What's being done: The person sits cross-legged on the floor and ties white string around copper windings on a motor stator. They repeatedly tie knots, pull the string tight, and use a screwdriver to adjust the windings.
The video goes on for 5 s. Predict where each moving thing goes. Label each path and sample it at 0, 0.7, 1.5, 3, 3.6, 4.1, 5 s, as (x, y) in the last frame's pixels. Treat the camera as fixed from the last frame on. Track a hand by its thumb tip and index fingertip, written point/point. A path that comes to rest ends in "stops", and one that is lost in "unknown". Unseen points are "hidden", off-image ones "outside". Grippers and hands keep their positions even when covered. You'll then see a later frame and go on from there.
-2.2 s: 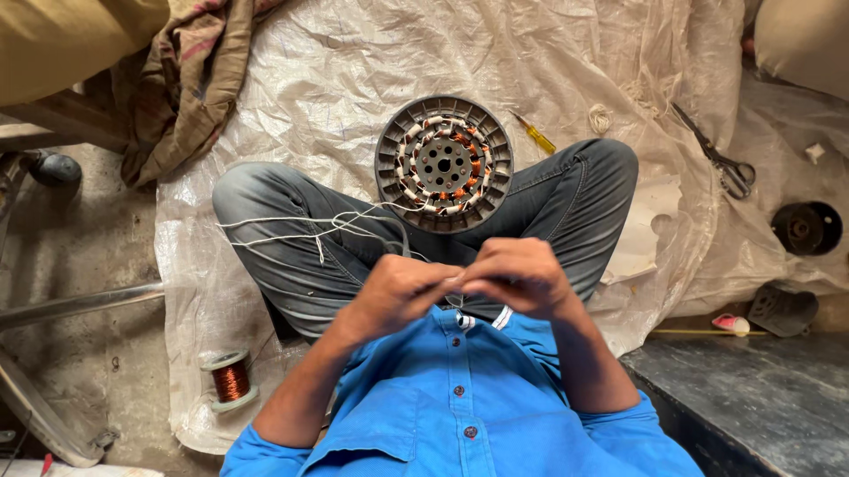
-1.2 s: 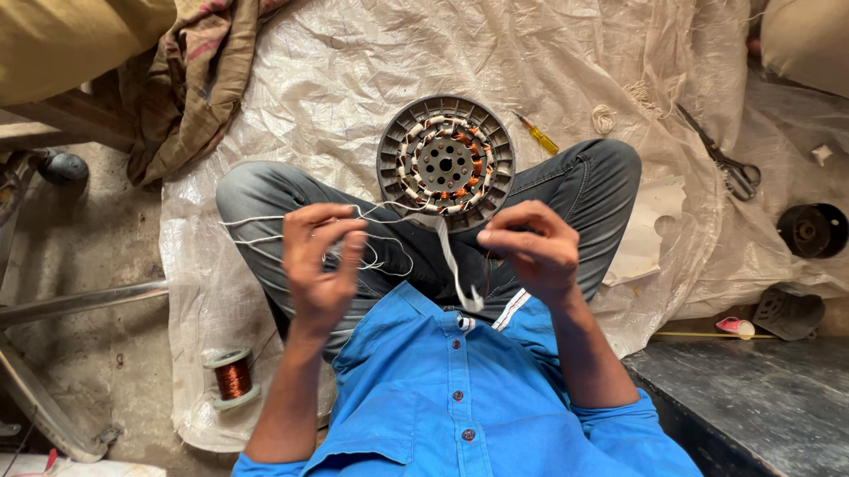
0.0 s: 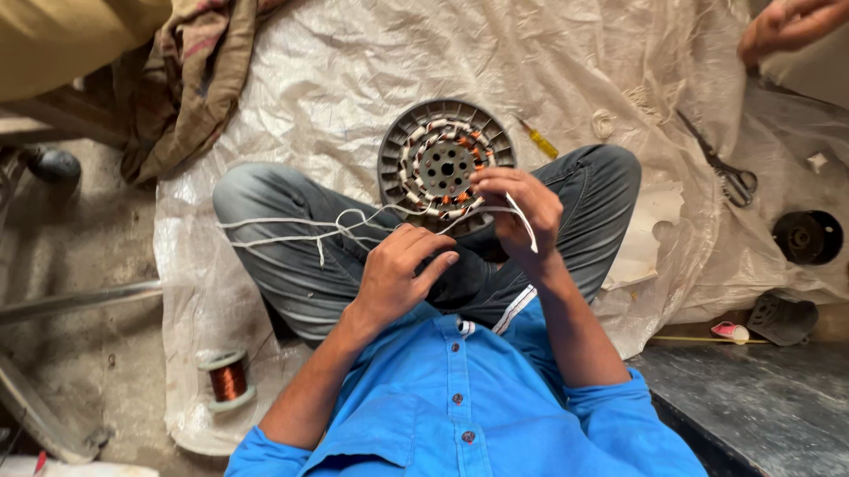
white string: (365, 225) (358, 225) (327, 230) (343, 239) (397, 237) (421, 221) (424, 220)
left hand: (453, 256)/(447, 243) (452, 268)/(446, 260) (422, 217)/(416, 192) (448, 254)/(448, 224) (416, 272)/(434, 274) (422, 239)/(436, 245) (423, 237)/(434, 240)
right hand: (485, 188)/(481, 182) (478, 191)/(476, 179) (468, 195)/(462, 181) (415, 290)/(389, 273) (507, 276)/(493, 267) (582, 226)/(591, 199) (545, 294)/(526, 281)

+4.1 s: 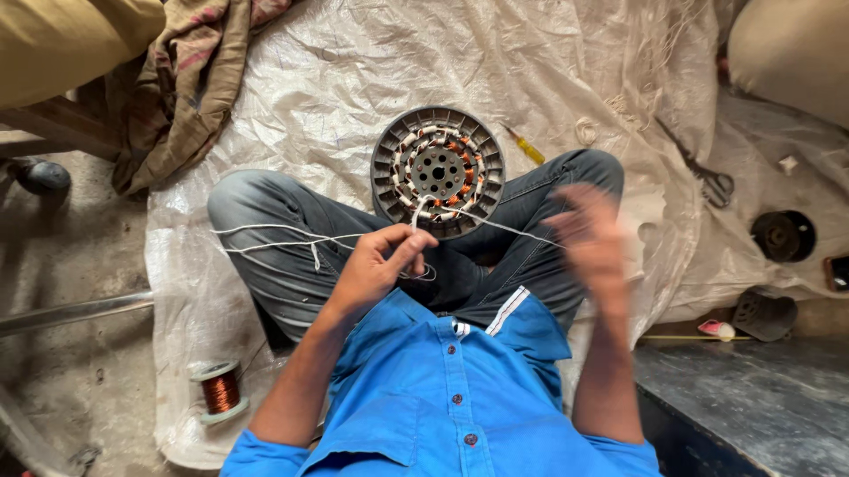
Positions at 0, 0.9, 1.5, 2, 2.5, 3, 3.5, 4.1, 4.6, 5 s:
white string: (418, 223) (421, 222) (429, 223) (492, 229) (453, 247) (431, 274) (443, 249) (443, 258) (429, 267) (420, 273)
left hand: (420, 239)/(433, 245) (421, 237)/(431, 241) (429, 248)/(434, 247) (428, 244)/(437, 247) (420, 227)/(419, 220) (442, 298)/(449, 273) (421, 291)/(444, 282) (432, 232)/(422, 196) (433, 228)/(425, 197) (431, 225)/(425, 196)
right hand: (573, 226)/(581, 200) (540, 291)/(521, 279) (478, 268)/(482, 252) (640, 224)/(643, 207) (470, 295)/(463, 288) (475, 306)/(469, 284) (440, 250)/(430, 245) (442, 282)/(434, 279) (437, 320)/(416, 304) (424, 330)/(396, 307)

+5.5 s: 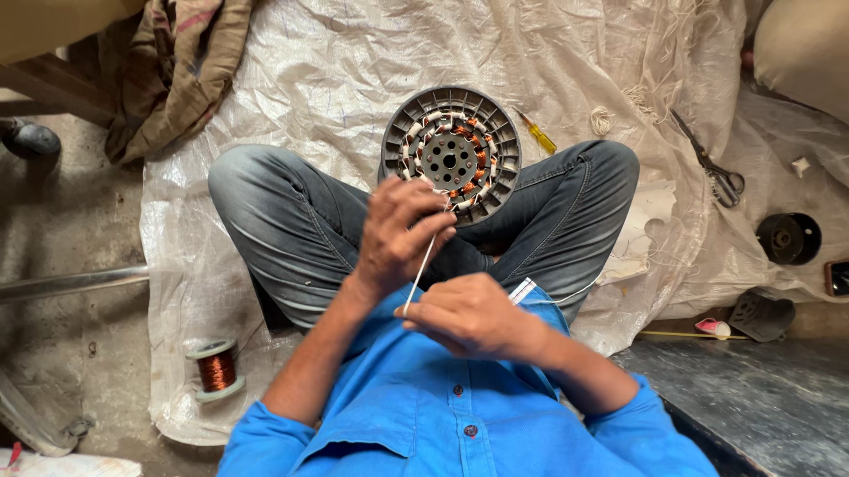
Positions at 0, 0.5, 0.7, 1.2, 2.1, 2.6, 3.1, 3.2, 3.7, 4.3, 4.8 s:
white string: (419, 273) (444, 251) (459, 256) (424, 241) (397, 201) (345, 200) (339, 225) (319, 211) (310, 216) (329, 216) (322, 204)
left hand: (450, 230)/(447, 212) (414, 253)/(407, 256) (419, 261)/(406, 261) (345, 222)/(344, 218) (403, 265)/(402, 226) (159, 181)/(132, 176) (296, 240)/(307, 238) (160, 203)/(169, 200) (464, 290)/(466, 250) (425, 351)/(429, 342) (408, 232)/(402, 209)
right hand: (406, 328)/(401, 310) (481, 262)/(479, 252) (511, 254)/(511, 243) (519, 255)/(519, 245) (467, 268)/(471, 257) (545, 221)/(546, 214) (514, 247)/(513, 239) (546, 222)/(548, 211) (464, 277)/(468, 264) (523, 195)/(528, 187) (480, 245)/(489, 234)

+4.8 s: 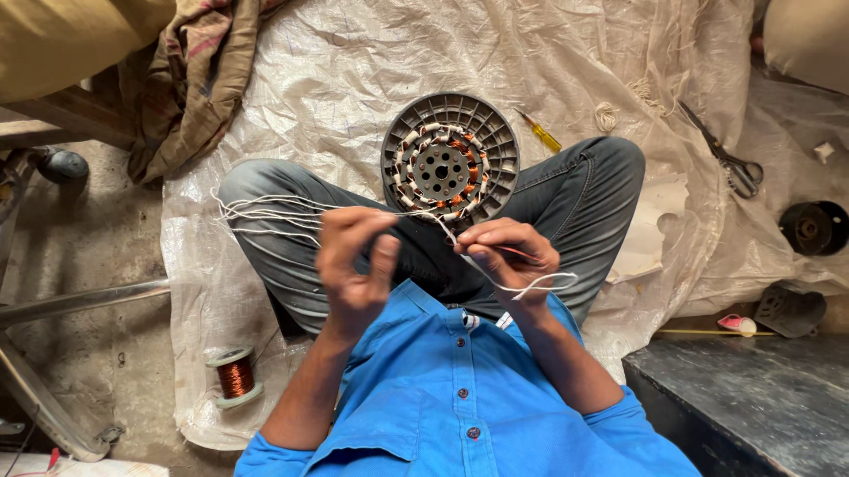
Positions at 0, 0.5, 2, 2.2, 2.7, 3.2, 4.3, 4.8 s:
left hand: (400, 240)/(393, 218) (440, 246)/(437, 238) (427, 241)/(424, 232) (426, 240)/(424, 231) (435, 233)/(430, 211) (444, 244)/(443, 229) (430, 257)/(431, 242) (418, 254)/(436, 262)
right hand: (475, 250)/(483, 239) (463, 254)/(475, 247) (468, 187)/(475, 184) (461, 184)/(467, 181) (449, 180)/(454, 172) (449, 266)/(446, 260) (417, 284)/(420, 268) (506, 284)/(493, 278)

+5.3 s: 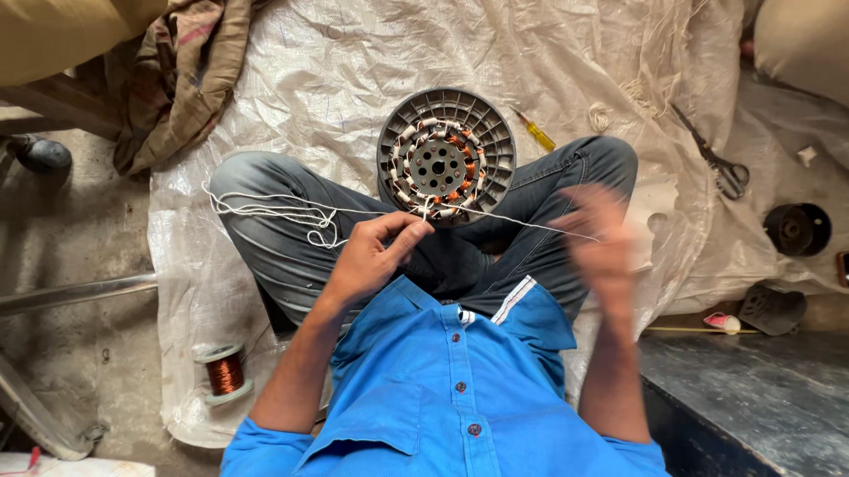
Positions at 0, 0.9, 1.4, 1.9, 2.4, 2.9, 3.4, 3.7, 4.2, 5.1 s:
white string: (358, 213) (426, 220) (466, 208) (568, 214) (458, 238) (442, 268) (455, 278) (450, 253) (442, 252) (431, 259)
left hand: (420, 230)/(429, 233) (433, 238)/(438, 240) (432, 232)/(437, 236) (415, 230)/(421, 233) (423, 230)/(430, 227) (406, 213)/(403, 196) (441, 299)/(457, 275) (480, 317)/(504, 296) (409, 227)/(406, 209) (439, 224)/(437, 198)
right hand: (586, 221)/(586, 205) (481, 258)/(483, 248) (551, 215)/(566, 195) (827, 233)/(814, 224) (465, 270)/(466, 257) (471, 388)/(458, 375) (489, 235)/(497, 241) (459, 241)/(456, 243) (447, 245)/(435, 237) (425, 289)/(414, 280)

